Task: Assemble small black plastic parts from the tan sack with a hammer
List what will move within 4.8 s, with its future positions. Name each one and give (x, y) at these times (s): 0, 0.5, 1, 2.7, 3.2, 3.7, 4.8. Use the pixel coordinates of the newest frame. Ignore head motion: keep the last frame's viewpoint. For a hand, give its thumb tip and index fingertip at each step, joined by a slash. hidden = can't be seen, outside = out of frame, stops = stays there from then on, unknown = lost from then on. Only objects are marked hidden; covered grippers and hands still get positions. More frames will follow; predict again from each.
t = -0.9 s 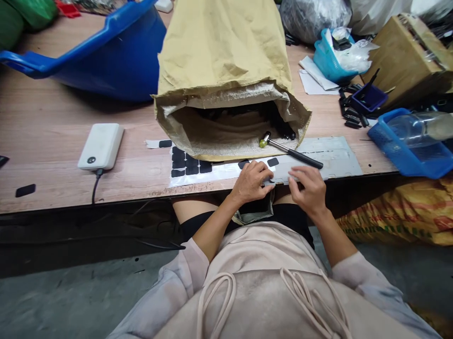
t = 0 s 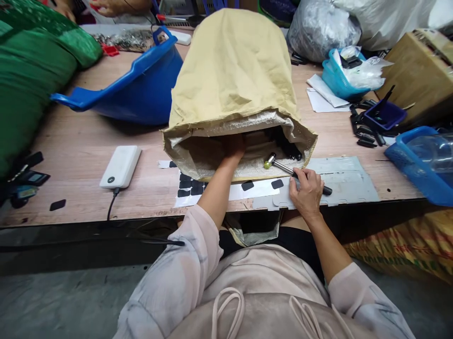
small hammer with yellow head and black handle: (294, 174) (294, 175) (283, 183) (291, 173) (291, 172) (293, 173) (273, 183)
small black plastic part: hidden (250, 150) (254, 173) (269, 232) hidden hidden hidden
right hand: (293, 179)/(293, 168) (290, 176)/(290, 169) (287, 189)/(281, 177) (291, 173)/(286, 163) (290, 174)/(286, 163) (290, 173)/(286, 163) (277, 189)/(269, 175)

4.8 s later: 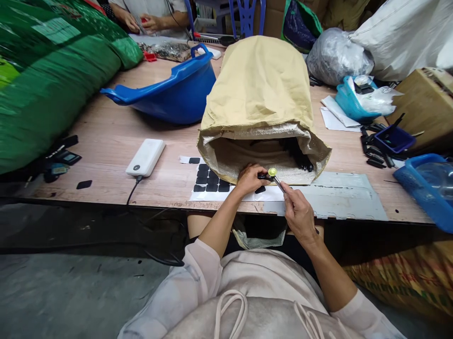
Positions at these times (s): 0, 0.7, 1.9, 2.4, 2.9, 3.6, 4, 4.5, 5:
small hammer with yellow head and black handle: (285, 190) (293, 189) (301, 184) (303, 186) (298, 189) (299, 182) (286, 193) (284, 195) (294, 190)
right hand: (287, 196)/(281, 182) (294, 193)/(289, 179) (298, 182)/(294, 173) (297, 184)/(294, 173) (294, 187)/(289, 178) (299, 183)/(294, 171) (287, 194)/(280, 182) (286, 196)/(279, 184) (295, 192)/(289, 179)

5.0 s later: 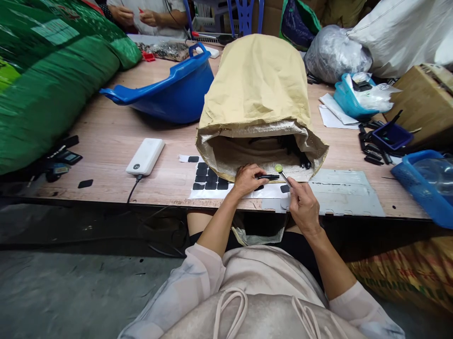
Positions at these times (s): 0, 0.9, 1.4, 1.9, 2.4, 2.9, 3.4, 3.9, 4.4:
small hammer with yellow head and black handle: (292, 187) (300, 181) (300, 182) (301, 183) (299, 182) (284, 190) (289, 188) (300, 181) (299, 182)
small black plastic part: (268, 176) (285, 224) hidden hidden hidden hidden hidden hidden hidden
left hand: (266, 180)/(266, 176) (280, 224)/(281, 221) (284, 236)/(286, 228) (259, 144)/(258, 140) (267, 180)/(266, 176) (266, 180)/(266, 176) (267, 179)/(266, 177) (266, 180)/(265, 177) (270, 185)/(269, 182)
right hand: (293, 189)/(287, 177) (298, 180)/(295, 171) (297, 181)/(295, 171) (297, 181)/(294, 171) (296, 178)/(295, 172) (284, 189)/(276, 176) (289, 192)/(279, 175) (296, 177)/(291, 168) (294, 177)/(291, 169)

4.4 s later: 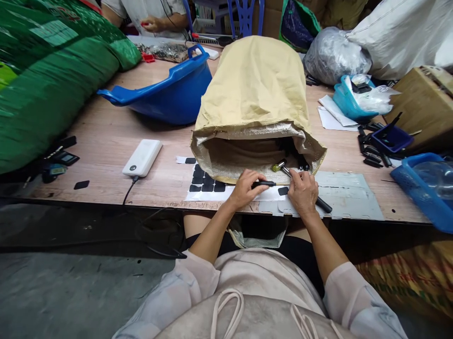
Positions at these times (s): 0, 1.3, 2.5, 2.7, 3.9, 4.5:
small hammer with yellow head and black handle: (297, 184) (298, 183) (282, 191) (280, 193) (298, 181) (298, 181)
small black plastic part: hidden hidden (262, 176) (263, 177) (264, 177) (276, 237)
left hand: (268, 187)/(267, 184) (246, 145)/(244, 141) (264, 181)/(263, 177) (264, 181)/(262, 178) (264, 180)/(264, 177) (273, 235)/(273, 235)
right hand: (293, 179)/(289, 170) (292, 179)/(289, 170) (280, 187)/(273, 175) (279, 189)/(270, 176) (292, 176)/(289, 170) (291, 176)/(290, 170)

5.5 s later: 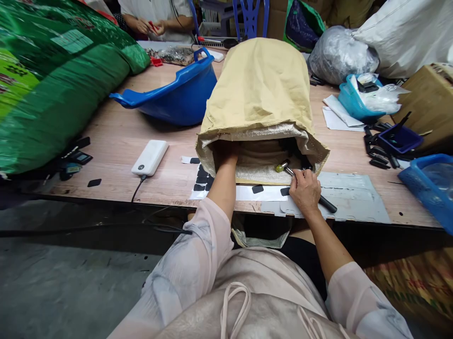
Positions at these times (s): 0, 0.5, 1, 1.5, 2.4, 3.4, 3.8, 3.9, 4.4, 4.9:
small hammer with yellow head and black handle: (302, 183) (301, 183) (302, 182) (286, 190) (300, 185) stops
small black plastic part: hidden (253, 162) (265, 177) (264, 177) (265, 177) hidden hidden hidden hidden hidden
left hand: (234, 135)/(226, 132) (253, 166)/(253, 161) (267, 181)/(266, 176) (267, 181)/(268, 177) (266, 181)/(266, 177) (265, 228)/(270, 222) (286, 193)/(286, 196) unknown
right hand: (294, 177)/(292, 171) (293, 177)/(292, 171) (295, 175)/(292, 166) (282, 188)/(276, 175) (293, 179)/(289, 169) stops

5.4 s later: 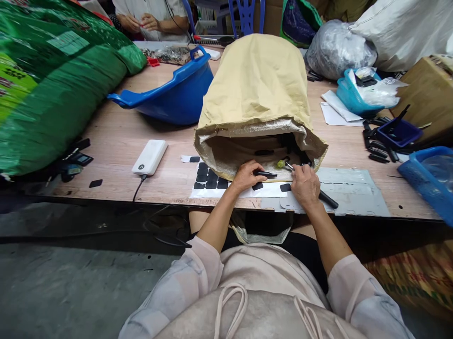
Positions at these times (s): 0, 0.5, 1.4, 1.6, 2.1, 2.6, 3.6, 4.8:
small hammer with yellow head and black handle: (303, 180) (283, 188) (298, 180) (302, 181) (302, 182) (302, 182) (301, 181) (291, 182)
small black plastic part: (265, 173) (265, 174) (267, 175) (268, 176) (284, 215) hidden hidden hidden
small black plastic part: (264, 153) (264, 153) (264, 153) (264, 153) (264, 153) (264, 153) (264, 171) (266, 172)
left hand: (265, 178)/(264, 173) (268, 179)/(265, 176) (267, 179)/(265, 175) (266, 179)/(265, 175) (280, 219)/(281, 214) (269, 231)/(270, 225) (264, 175)/(264, 170) (265, 176)/(265, 171)
right hand: (295, 173)/(292, 167) (279, 184)/(271, 170) (292, 175)/(287, 163) (295, 173)/(290, 164) (293, 176)/(289, 165) (293, 176)/(289, 165) (294, 174)/(289, 165) (286, 177)/(279, 166)

